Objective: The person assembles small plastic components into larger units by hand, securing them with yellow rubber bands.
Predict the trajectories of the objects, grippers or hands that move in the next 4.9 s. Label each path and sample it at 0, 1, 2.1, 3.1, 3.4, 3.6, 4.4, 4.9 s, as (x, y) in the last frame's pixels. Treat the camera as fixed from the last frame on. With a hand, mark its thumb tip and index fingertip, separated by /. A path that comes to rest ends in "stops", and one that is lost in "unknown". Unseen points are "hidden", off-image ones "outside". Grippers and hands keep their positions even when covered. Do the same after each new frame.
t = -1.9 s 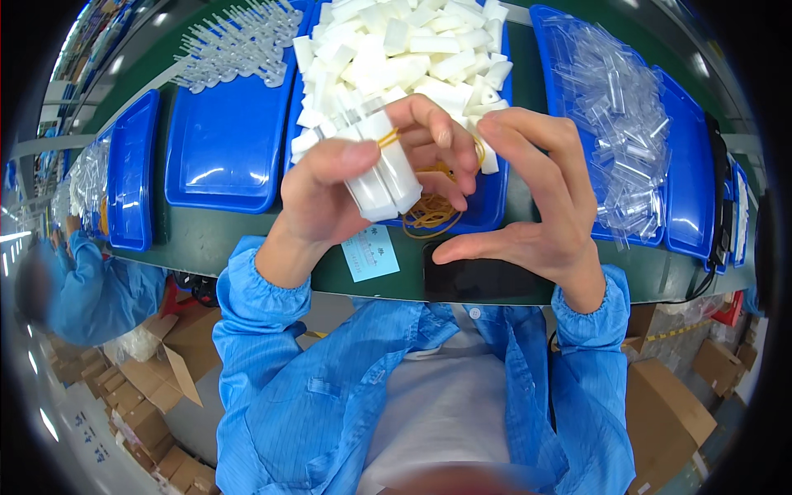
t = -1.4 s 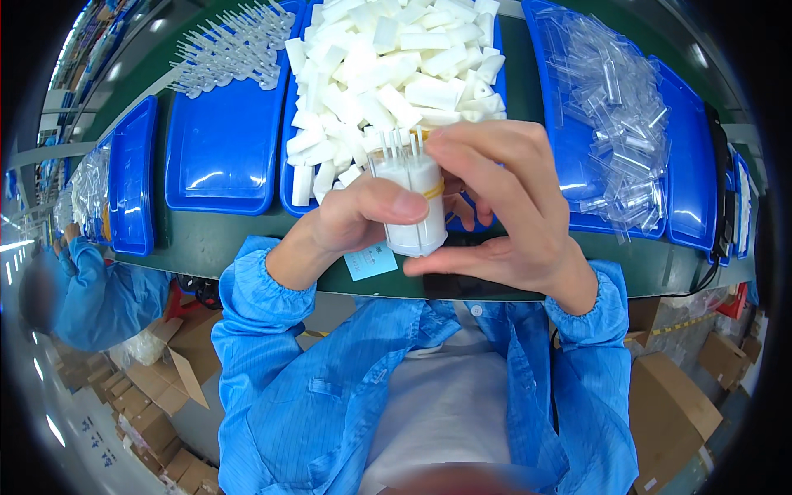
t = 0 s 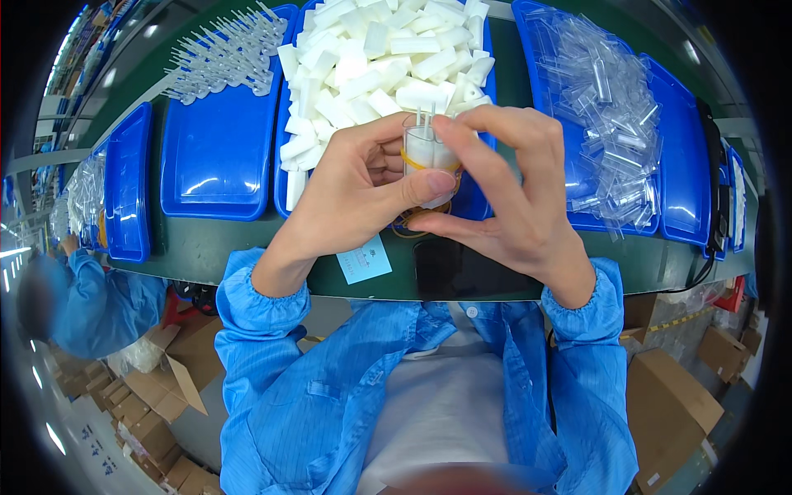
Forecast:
rubber-banded bundle of foam wedges in clear sleeves: (428, 161) (136, 140) (131, 124) (133, 116) stops
white plastic base with long prongs: hidden hidden hidden hidden hidden (243, 87) (379, 70) (393, 110)
white foam wedge: hidden hidden hidden hidden hidden hidden (497, 108) (498, 124)
left hand: (450, 182)/(456, 139) (144, 115)/(144, 111) (135, 127)/(132, 115) (258, 94)/(245, 82) (256, 102)/(244, 87) (262, 101)/(248, 83) (370, 80)/(367, 46) (377, 117)/(380, 86)
right hand: (437, 216)/(439, 134) (434, 213)/(463, 129) (448, 169)/(447, 136) (448, 164)/(454, 138) (553, 120)/(554, 105) (561, 132)/(556, 118) (506, 118)/(505, 102) (512, 133)/(495, 114)

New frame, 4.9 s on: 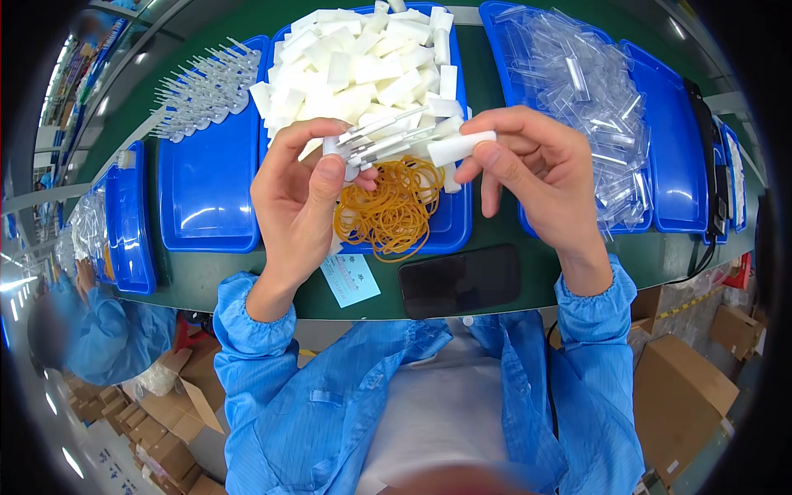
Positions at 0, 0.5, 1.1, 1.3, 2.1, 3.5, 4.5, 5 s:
white plastic base with long prongs: (356, 146) (378, 148) (376, 148) (371, 143) (394, 157) (345, 131) (361, 140) (377, 146)
white foam wedge: (462, 147) (482, 122) (485, 122) (476, 132) (423, 177) (375, 139) (389, 154) (404, 161)
white foam wedge: hidden hidden hidden hidden hidden (485, 163) (481, 125) (471, 137)
left hand: (339, 157)/(344, 121) (371, 173)/(358, 122) (368, 171)/(352, 122) (360, 163)/(349, 122) (392, 181)/(380, 149) (336, 144)/(335, 114) (358, 159)/(345, 117) (374, 173)/(361, 124)
right hand: (476, 154)/(459, 137) (499, 118)/(488, 102) (497, 124)/(488, 109) (492, 132)/(483, 115) (437, 183)/(429, 157) (457, 181)/(468, 153) (491, 132)/(474, 118) (488, 138)/(476, 123)

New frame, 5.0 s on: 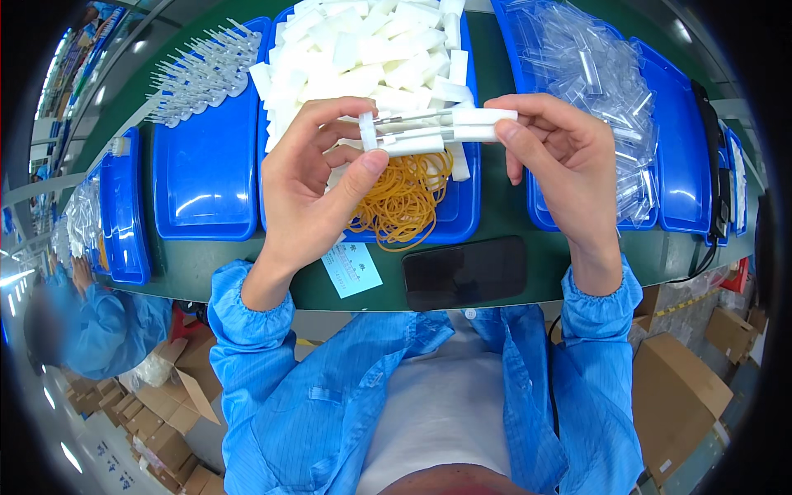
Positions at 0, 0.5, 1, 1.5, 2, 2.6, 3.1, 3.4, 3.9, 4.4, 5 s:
white plastic base with long prongs: (385, 129) (404, 138) (351, 112) (353, 114) (349, 118) (377, 125) (386, 131) (396, 137) (402, 138) (407, 144) (344, 114)
white foam wedge: (413, 146) (425, 163) (385, 125) (387, 125) (382, 132) (408, 149) (415, 151) (424, 154) hidden hidden hidden
white foam wedge: (484, 124) (431, 150) (380, 112) (382, 113) (379, 122) (405, 137) (411, 141) (419, 134) hidden hidden hidden
white foam wedge: hidden hidden hidden (472, 151) (480, 144) (505, 119) (501, 124) (494, 130) (477, 138) (436, 146) (373, 124)
white foam wedge: hidden hidden hidden hidden (462, 179) (462, 179) (462, 179) (462, 179) (462, 179) (462, 179) (470, 157)
left hand: (381, 157)/(369, 106) (403, 175)/(390, 118) (356, 137)/(346, 91) (359, 138)/(348, 92) (350, 132)/(348, 93) (375, 152)/(365, 102) (383, 161)/(374, 106) (392, 169)/(383, 114) (394, 171)/(387, 118) (395, 172)/(389, 116) (328, 119)/(333, 85)
right hand: (502, 125)/(490, 109) (467, 158)/(453, 133) (467, 180)/(480, 162) (483, 167)/(475, 151) (498, 147)/(483, 120) (525, 115)/(507, 102) (520, 124)/(502, 107) (511, 129)/(495, 109) (494, 139)/(487, 119) (474, 158)/(480, 134) (480, 173)/(471, 143)

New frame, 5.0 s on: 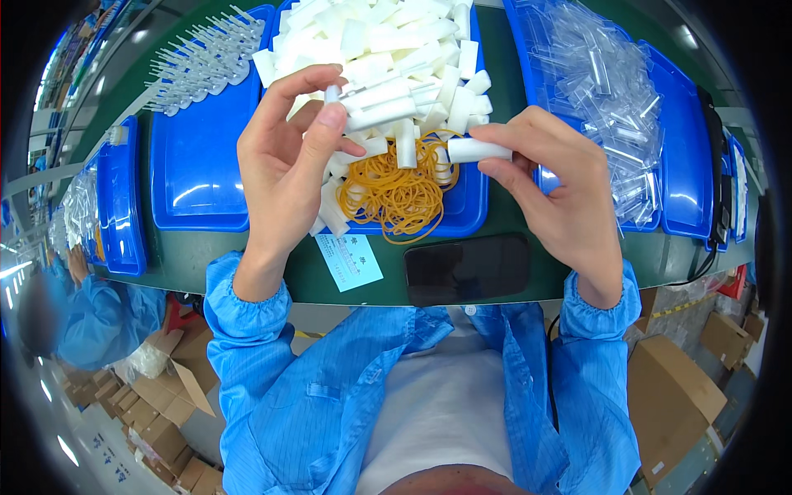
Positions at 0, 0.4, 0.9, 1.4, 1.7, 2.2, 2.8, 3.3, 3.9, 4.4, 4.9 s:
white plastic base with long prongs: (350, 101) (384, 119) (391, 118) (399, 124) (413, 135) (369, 113) (360, 112) (351, 110) (357, 110) (340, 107) (325, 111)
white foam wedge: (380, 113) (414, 126) (419, 135) (428, 139) (440, 155) hidden hidden hidden hidden hidden hidden
white foam wedge: (479, 151) (500, 132) (518, 109) (515, 113) (481, 131) (401, 118) (390, 117) hidden hidden hidden hidden
white foam wedge: hidden hidden hidden hidden hidden hidden (473, 113) (484, 134) (463, 149) (458, 150) (449, 133)
left hand: (334, 106)/(340, 72) (378, 135)/(374, 93) (385, 146)/(381, 93) (396, 156)/(389, 101) (406, 167)/(406, 110) (381, 145)/(375, 90) (356, 119)/(364, 86) (336, 116)/(345, 92) (343, 118)/(349, 90) (334, 117)/(335, 84) (310, 117)/(316, 86)
right hand: (489, 168)/(481, 137) (506, 139)/(492, 125) (533, 113)/(517, 95) (532, 114)/(517, 97) (506, 132)/(494, 113) (522, 111)/(527, 92) (484, 133)/(483, 101) (480, 143)/(489, 119) (459, 154)/(449, 123) (476, 156)/(467, 140) (473, 144)/(465, 125)

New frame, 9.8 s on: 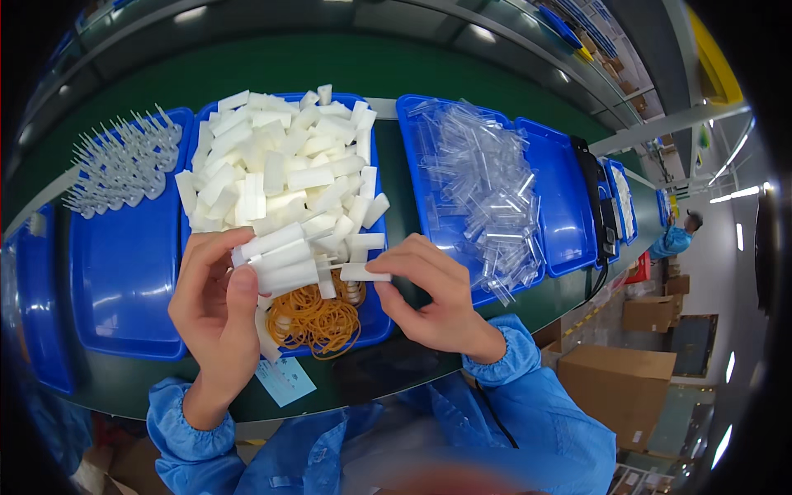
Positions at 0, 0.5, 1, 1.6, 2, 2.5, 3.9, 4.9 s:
white plastic base with long prongs: (256, 264) (255, 267) (265, 258) (296, 253) (304, 258) (312, 258) (315, 262) (254, 262)
white foam wedge: (365, 271) (365, 281) (374, 256) (396, 236) (397, 235) (389, 252) (339, 259) (273, 263)
left hand: (247, 262)/(248, 233) (255, 279)/(243, 244) (264, 272)/(254, 236) (296, 277)/(285, 232) (305, 284)/(294, 236) (309, 286)/(302, 242) (310, 286)/(307, 247) (256, 261)/(266, 232)
right hand: (385, 281)/(374, 266) (389, 284)/(372, 272) (392, 267)/(383, 248) (412, 242)/(401, 224) (412, 240)/(401, 223) (405, 253)/(392, 236) (397, 261)/(395, 249) (480, 228)/(477, 219)

